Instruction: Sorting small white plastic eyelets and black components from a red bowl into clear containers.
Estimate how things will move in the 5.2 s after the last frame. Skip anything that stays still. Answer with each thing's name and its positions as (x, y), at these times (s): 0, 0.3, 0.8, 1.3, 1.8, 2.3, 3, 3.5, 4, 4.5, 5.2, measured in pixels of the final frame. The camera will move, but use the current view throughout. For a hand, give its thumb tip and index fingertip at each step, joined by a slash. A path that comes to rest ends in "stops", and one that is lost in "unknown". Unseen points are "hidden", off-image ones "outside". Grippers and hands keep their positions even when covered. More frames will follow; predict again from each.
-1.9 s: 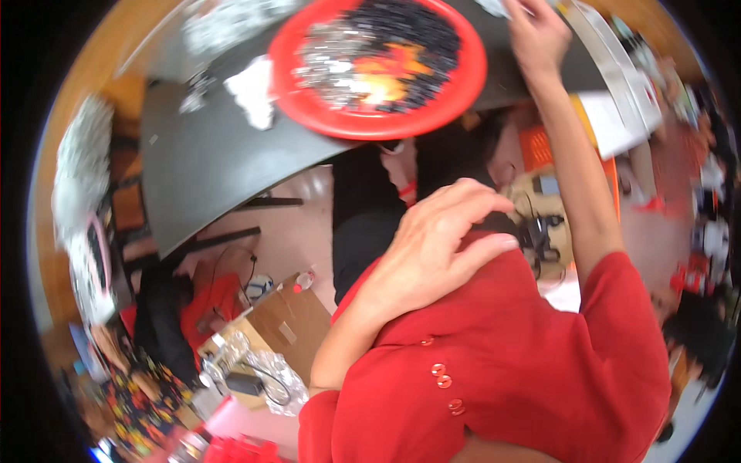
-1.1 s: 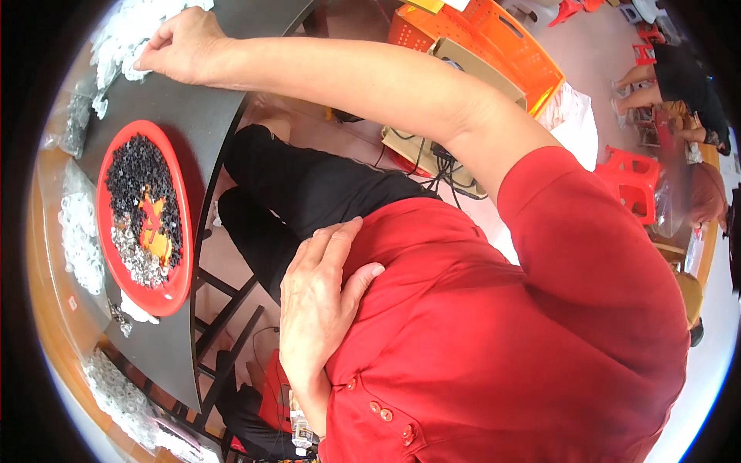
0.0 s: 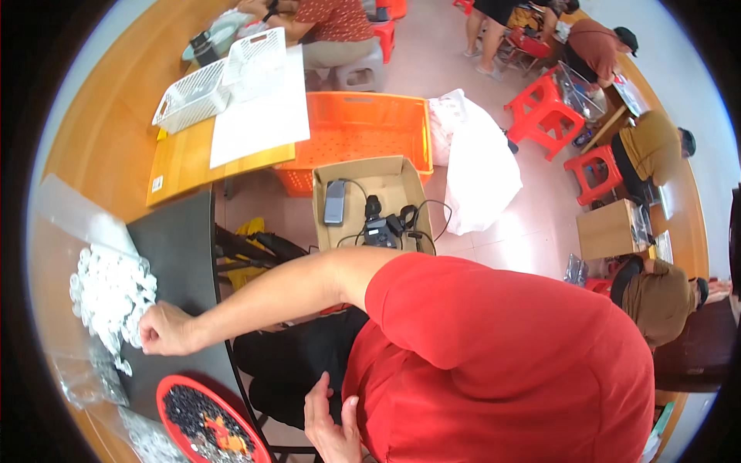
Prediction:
white round plastic housing: hidden hidden hidden hidden (147, 326) (198, 436) outside outside outside outside outside
left hand: (352, 396)/(326, 377) (330, 414)/(314, 394) (298, 424)/(283, 400) (292, 453)/(280, 439) (275, 462)/(271, 450) (217, 452)/(196, 441) outside outside outside outside outside
right hand: (149, 350)/(152, 345) (150, 350)/(154, 347) (154, 351)/(158, 347) (146, 329)/(149, 325) (146, 326)/(144, 323) (183, 434)/(183, 431) (206, 426)/(203, 423) (219, 431)/(215, 420) (210, 434)/(207, 430) (203, 449)/(197, 446) outside

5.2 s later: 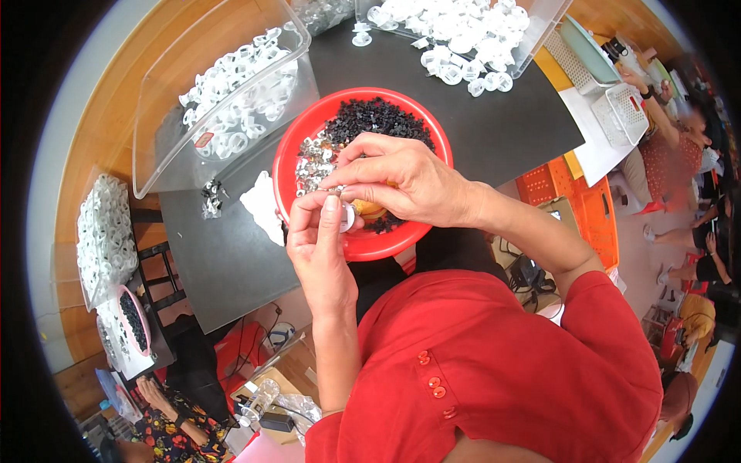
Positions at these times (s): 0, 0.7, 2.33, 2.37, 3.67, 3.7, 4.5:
white round plastic housing: (344, 216) (334, 216) (347, 192) (346, 192) (333, 215) (337, 217) (354, 217)
small silver metal clip: (335, 190) (352, 192) (349, 192) (348, 192) hidden hidden hidden
small black plastic insert: hidden hidden hidden hidden (365, 175) (365, 175) (357, 199)
left hand: (329, 201)/(333, 194) (349, 201)/(344, 200) (350, 202)/(332, 174) (347, 202)/(332, 175) (317, 213)/(322, 197) (320, 212)/(325, 197) (343, 204)/(348, 202)
right hand: (352, 196)/(331, 185) (359, 178)/(350, 186) (368, 182)/(358, 179) (365, 183)/(356, 180) (368, 179)/(370, 171) (366, 182)/(367, 173) (375, 201)/(371, 190)

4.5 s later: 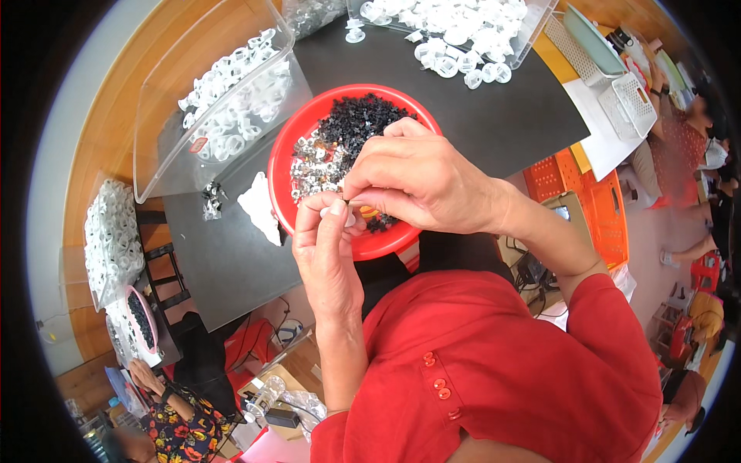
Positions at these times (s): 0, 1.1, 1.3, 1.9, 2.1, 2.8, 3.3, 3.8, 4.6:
white round plastic housing: (345, 218) (346, 193) (344, 196) (338, 197) (340, 200) hidden hidden hidden hidden
left hand: (333, 204)/(338, 202) (341, 210)/(333, 182) (336, 212)/(329, 188) (339, 214)/(327, 192) (344, 214)/(330, 192) (332, 226)/(326, 190) (340, 231)/(349, 206) (318, 238)/(332, 213) (300, 244)/(314, 225)
right hand: (362, 201)/(357, 191) (361, 203)/(363, 188) (362, 205)/(360, 191) (359, 206)/(359, 193) (360, 211)/(359, 197) (226, 24)/(233, 31) (650, 268)/(596, 303) (627, 211)/(562, 273) (376, 43)/(374, 40)

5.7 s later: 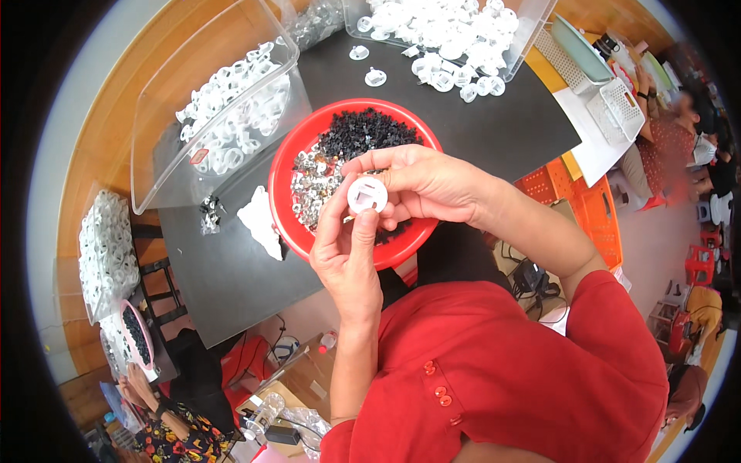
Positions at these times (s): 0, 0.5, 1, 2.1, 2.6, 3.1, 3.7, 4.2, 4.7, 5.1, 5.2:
white round plastic housing: (367, 196) (354, 204) (299, 218) (351, 237) (349, 233) (350, 217) (342, 216) (341, 216) (331, 219) (306, 229) (310, 226)
small silver metal clip: hidden hidden hidden (339, 214) (341, 213) (355, 205) (344, 217) (344, 216) (335, 219) (309, 231) (312, 229)
left hand: (364, 208)/(350, 179) (333, 222)/(331, 210) (289, 237)/(282, 209) (334, 226)/(339, 221) (337, 224)/(339, 218) (354, 229)/(326, 193) (351, 234)/(326, 209) (341, 225)/(324, 207) (328, 229)/(315, 203) (298, 239)/(289, 215) (305, 235)/(295, 208)
right hand: (366, 174)/(344, 174) (358, 192)/(347, 193) (314, 199)/(314, 191) (347, 209)/(340, 211) (356, 209)/(358, 203) (370, 204)/(374, 198) (367, 225)/(365, 218) (361, 209)/(358, 204) (358, 210)/(356, 204) (388, 162)/(389, 159) (384, 163)/(385, 157)

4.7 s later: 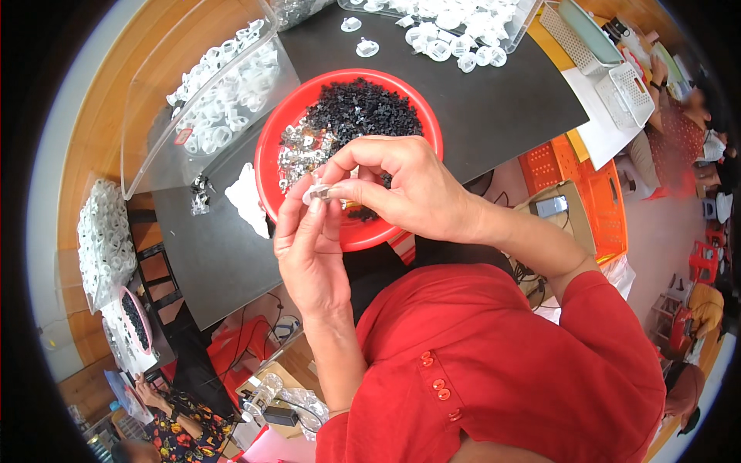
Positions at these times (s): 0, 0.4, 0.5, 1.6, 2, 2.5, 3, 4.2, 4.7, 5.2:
white round plastic housing: (316, 193) (292, 204) (296, 202) (325, 199) (316, 204) (320, 204) hidden (334, 212) (320, 210) (319, 210)
small silver metal clip: (320, 193) (295, 207) (298, 204) hidden hidden hidden hidden hidden hidden hidden
small black plastic insert: hidden hidden (365, 137) (339, 170) (333, 180) (336, 184) (342, 185) (334, 189) stops
left hand: (313, 204)/(301, 177) (283, 215)/(275, 191) (290, 211)/(281, 183) (334, 187)/(336, 174) (327, 189)/(328, 185) (330, 192)/(333, 186) (330, 192)/(335, 184) (322, 196)/(325, 187) (335, 195)/(330, 181) (327, 201)/(331, 188)
right hand: (343, 182)/(342, 177) (379, 132)/(381, 130) (375, 134)/(377, 128) (346, 163)/(339, 170) (346, 172)/(340, 172) (355, 175)/(353, 169) (356, 173)/(355, 168) (352, 184)/(352, 176) (354, 189)/(362, 177) (356, 185)/(359, 175)

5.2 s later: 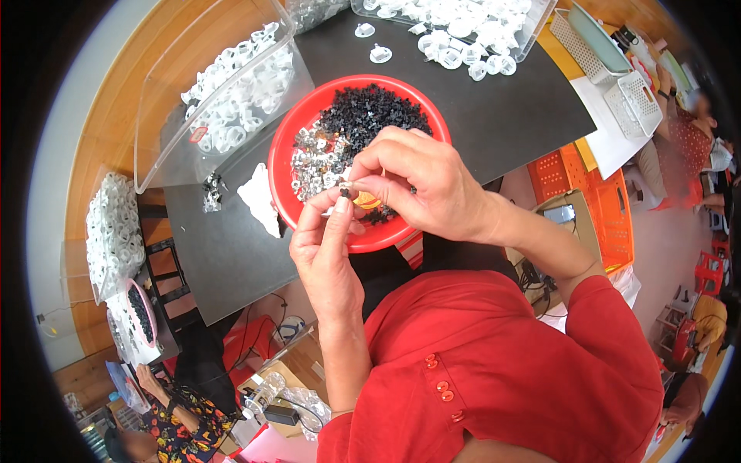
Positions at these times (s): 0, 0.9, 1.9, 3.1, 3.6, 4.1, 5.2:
white round plastic housing: (330, 212) (342, 206) (346, 188) (180, 66) hidden hidden hidden
white round plastic housing: (380, 54) (380, 54) (380, 54) (377, 55) (365, 89) (357, 159) (350, 177)
left hand: (338, 204)/(342, 191) (327, 200)/(346, 183) (332, 197)/(336, 167) (126, 94)/(177, 81) (334, 153)/(325, 125) (343, 172)/(343, 146) (350, 187)/(335, 154)
right hand: (366, 189)/(370, 179) (367, 190)/(367, 177) (367, 199)/(366, 186) (382, 55)/(383, 41) (373, 81)/(358, 86) (375, 142)/(355, 149) (371, 175)/(367, 177)

